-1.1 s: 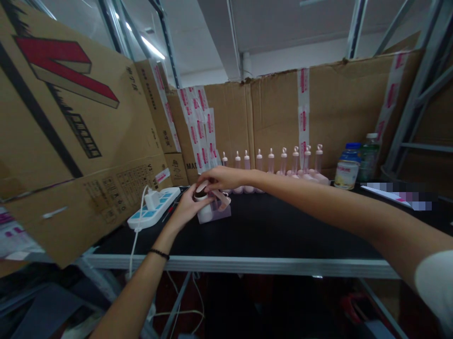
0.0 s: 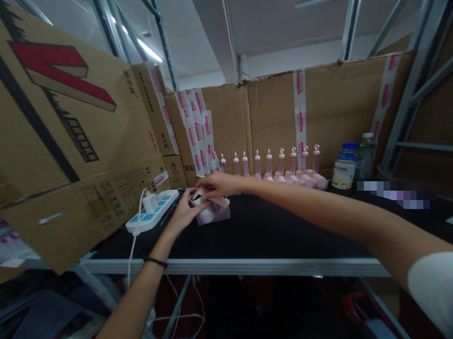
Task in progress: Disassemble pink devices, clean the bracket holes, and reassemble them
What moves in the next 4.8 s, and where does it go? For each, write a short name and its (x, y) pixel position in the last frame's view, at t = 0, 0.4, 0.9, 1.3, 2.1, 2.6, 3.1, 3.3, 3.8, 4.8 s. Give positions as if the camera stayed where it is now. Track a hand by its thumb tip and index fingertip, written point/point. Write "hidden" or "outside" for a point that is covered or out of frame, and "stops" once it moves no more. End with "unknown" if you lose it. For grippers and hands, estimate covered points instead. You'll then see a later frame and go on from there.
pink roller bracket: (216, 200) (212, 198) (212, 199) (211, 199) (205, 197) (194, 195) (205, 187) (206, 184) (202, 185) (199, 192)
white lint roll: (202, 209) (202, 209) (202, 209) (202, 210) (195, 208) (190, 205) (201, 194) (202, 191) (197, 193) (190, 201)
translucent purple roller cover: (219, 214) (219, 214) (219, 214) (219, 214) (212, 212) (202, 207) (210, 197) (212, 194) (208, 197) (205, 206)
left hand: (210, 201)/(202, 191) (206, 206)/(202, 198) (204, 209)/(201, 198) (204, 210)/(200, 197) (196, 214)/(192, 199) (200, 209)/(191, 199) (212, 199)/(203, 195) (214, 197)/(204, 192) (205, 199)/(195, 195) (193, 207)/(189, 202)
right hand: (204, 198)/(198, 191) (212, 199)/(206, 194) (212, 200)/(207, 195) (212, 200)/(208, 197) (238, 198)/(234, 193) (268, 222)/(260, 219) (267, 225)/(260, 223) (267, 225)/(260, 224) (266, 226)/(259, 224) (227, 207)/(228, 203)

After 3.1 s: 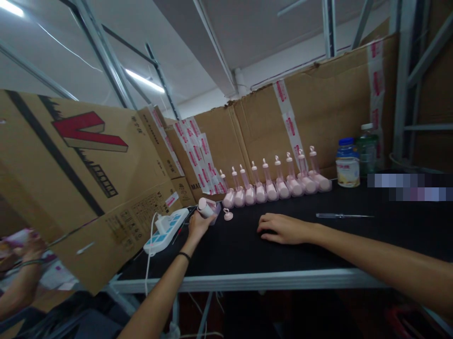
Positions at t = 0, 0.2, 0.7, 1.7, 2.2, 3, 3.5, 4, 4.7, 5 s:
white lint roll: (206, 211) (207, 208) (203, 210) (196, 219) stops
translucent purple roller cover: (214, 213) (216, 210) (214, 212) (211, 222) stops
pink roller bracket with clear handle: hidden hidden hidden (238, 194) (238, 194) (236, 190) (237, 190) (224, 195) (242, 217) (255, 234)
translucent purple roller cover: hidden hidden hidden hidden hidden hidden hidden hidden (246, 227) (259, 245)
pink cap with hanging loop: hidden hidden hidden (233, 174) (233, 174) (232, 173) (234, 174) (219, 175) (236, 181) (246, 197)
left hand: (215, 215)/(208, 212) (217, 213)/(208, 209) (210, 216)/(201, 212) (198, 226)/(196, 221) (200, 226)/(197, 222) (194, 233)/(188, 228) (189, 234)/(185, 230) (188, 234)/(185, 230) (180, 228)/(181, 225) (231, 225)/(232, 215)
right hand: (264, 239)/(259, 237) (264, 239)/(258, 237) (263, 240)/(258, 237) (232, 221)/(232, 216) (229, 223)/(229, 219) (232, 201)/(230, 201) (230, 201)/(231, 200) (231, 203)/(230, 203) (258, 224)/(259, 224) (274, 237)/(275, 238)

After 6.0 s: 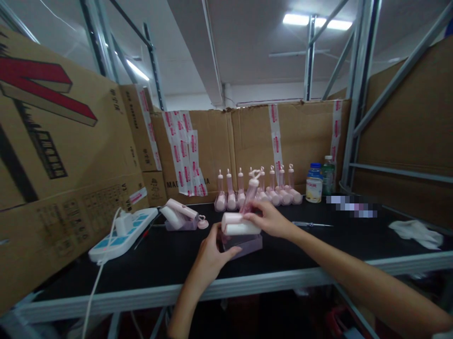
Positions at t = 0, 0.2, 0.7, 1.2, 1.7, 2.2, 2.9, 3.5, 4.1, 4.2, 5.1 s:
pink roller bracket with clear handle: (242, 217) (261, 190) (258, 243) (255, 238) (254, 246) (252, 247) (251, 247) (247, 249) (240, 251) (240, 253) (262, 243)
white lint roll: (242, 228) (252, 198) (248, 247) (248, 242) (246, 245) (244, 241) (242, 242) (238, 240) (228, 240) (226, 240) (211, 237)
translucent purple roller cover: (244, 246) (233, 233) (222, 232) stops
pink cap with hanging loop: (255, 179) (294, 166) (297, 224) (290, 229) hidden hidden (280, 245) (287, 258) (299, 262) (301, 266) hidden
left hand: (238, 247)/(228, 227) (228, 239)/(219, 221) (258, 242)/(250, 232) (259, 245)/(252, 234) (258, 248)/(251, 238) (255, 247)/(248, 238) (255, 246)/(247, 237) (251, 241)/(241, 237) (233, 235)/(229, 232) (230, 234)/(226, 232) (213, 229)/(209, 224)
right hand: (245, 214)/(245, 215) (263, 190)/(260, 191) (266, 237)/(263, 234) (265, 229)/(263, 225) (240, 234)/(240, 245) (240, 231)/(232, 232) (236, 235)/(233, 241) (235, 227)/(235, 233) (227, 219)/(234, 225) (228, 218)/(235, 225) (271, 246)/(272, 242)

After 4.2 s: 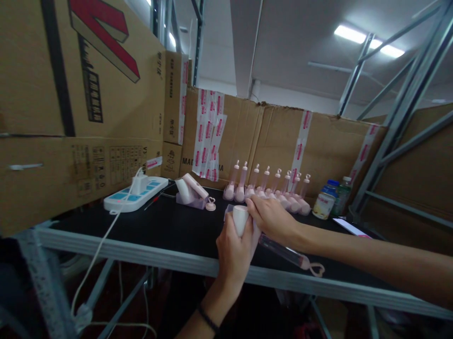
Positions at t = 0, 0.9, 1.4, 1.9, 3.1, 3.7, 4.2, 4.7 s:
pink roller bracket with clear handle: (257, 236) (276, 235) (281, 235) (286, 236) stops
white lint roll: (240, 222) (224, 216) (231, 218) (231, 219) (231, 220) (229, 210) (231, 212) (226, 209)
round pink end disc: hidden (224, 199) (233, 204) (233, 206) (247, 233) hidden hidden hidden
pink cap with hanging loop: (311, 266) hidden hidden hidden (305, 232) stops
left hand: (246, 218)/(241, 216) (228, 209)/(223, 204) (237, 219)/(231, 209) (240, 222)/(234, 211) (239, 222)/(234, 211) (228, 205)/(218, 198) (231, 208)/(221, 200) (226, 204)/(216, 198)
right hand: (248, 203)/(250, 211) (282, 241)/(283, 238) (281, 248)/(280, 237) (238, 208)/(235, 211) (250, 234)/(254, 235) (244, 224)/(245, 214) (243, 226)/(243, 220) (246, 230)/(248, 222)

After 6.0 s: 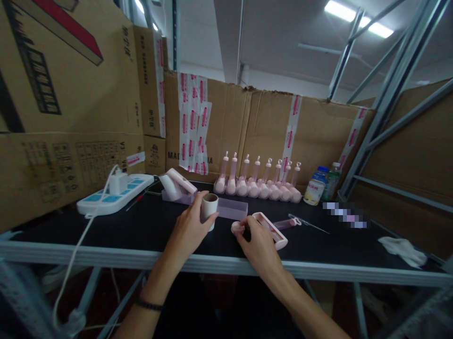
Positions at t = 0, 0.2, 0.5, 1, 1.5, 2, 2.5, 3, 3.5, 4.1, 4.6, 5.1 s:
pink roller bracket with clear handle: (273, 229) (273, 229) (273, 229) (269, 226) (284, 212) (267, 186) (203, 207) (176, 195) (169, 196) (164, 198) (161, 197) (152, 205)
pink cap with hanging loop: (294, 221) (294, 221) (294, 221) (297, 220) (314, 214) (292, 234) (254, 263) (220, 271) (216, 274) (217, 267) (212, 264) (214, 259)
left hand: (217, 213)/(210, 194) (217, 213)/(210, 193) (217, 213)/(209, 192) (214, 213)/(205, 199) (191, 189)/(180, 180) (260, 213)/(249, 206) (235, 196)/(227, 217) (209, 200)/(197, 224) (204, 202)/(194, 228) (204, 203)/(188, 227) (200, 204)/(182, 225) (193, 205)/(180, 228)
right hand: (241, 231)/(240, 229) (240, 231)/(240, 229) (240, 230)/(240, 227) (298, 219)/(288, 210) (312, 215)/(305, 209) (300, 224)/(278, 236) (246, 261)/(229, 266) (213, 291)/(207, 269) (208, 299)/(203, 273) (210, 286)/(202, 264) (203, 285)/(199, 267) (209, 274)/(202, 262)

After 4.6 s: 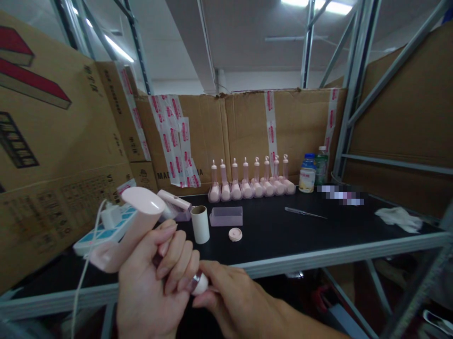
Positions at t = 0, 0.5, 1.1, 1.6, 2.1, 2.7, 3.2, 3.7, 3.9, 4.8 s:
pink roller bracket with clear handle: (130, 237) (122, 247) (125, 245) (118, 255) (136, 231) (100, 240) (102, 230) (111, 227) (119, 225) (215, 265)
pink cap with hanging loop: (202, 283) (203, 279) (204, 279) (210, 276) (204, 305) (237, 216) (233, 230) (234, 230) (234, 230) (228, 232)
left hand: (177, 230)/(159, 256) (172, 231)/(158, 260) (172, 232)/(158, 261) (168, 238)/(157, 268) (173, 233)/(158, 261) (156, 221)/(140, 248) (139, 215)/(149, 226) (148, 215)/(154, 219) (156, 216)/(163, 219) (232, 270)/(226, 277)
right hand: (191, 309)/(189, 290) (197, 296)/(191, 284) (199, 296)/(207, 297) (206, 291)/(220, 298) (199, 323)/(206, 317) (234, 218)/(241, 221) (232, 226)/(235, 229) (233, 229)/(234, 231) (233, 231)/(234, 228) (232, 300)/(212, 248)

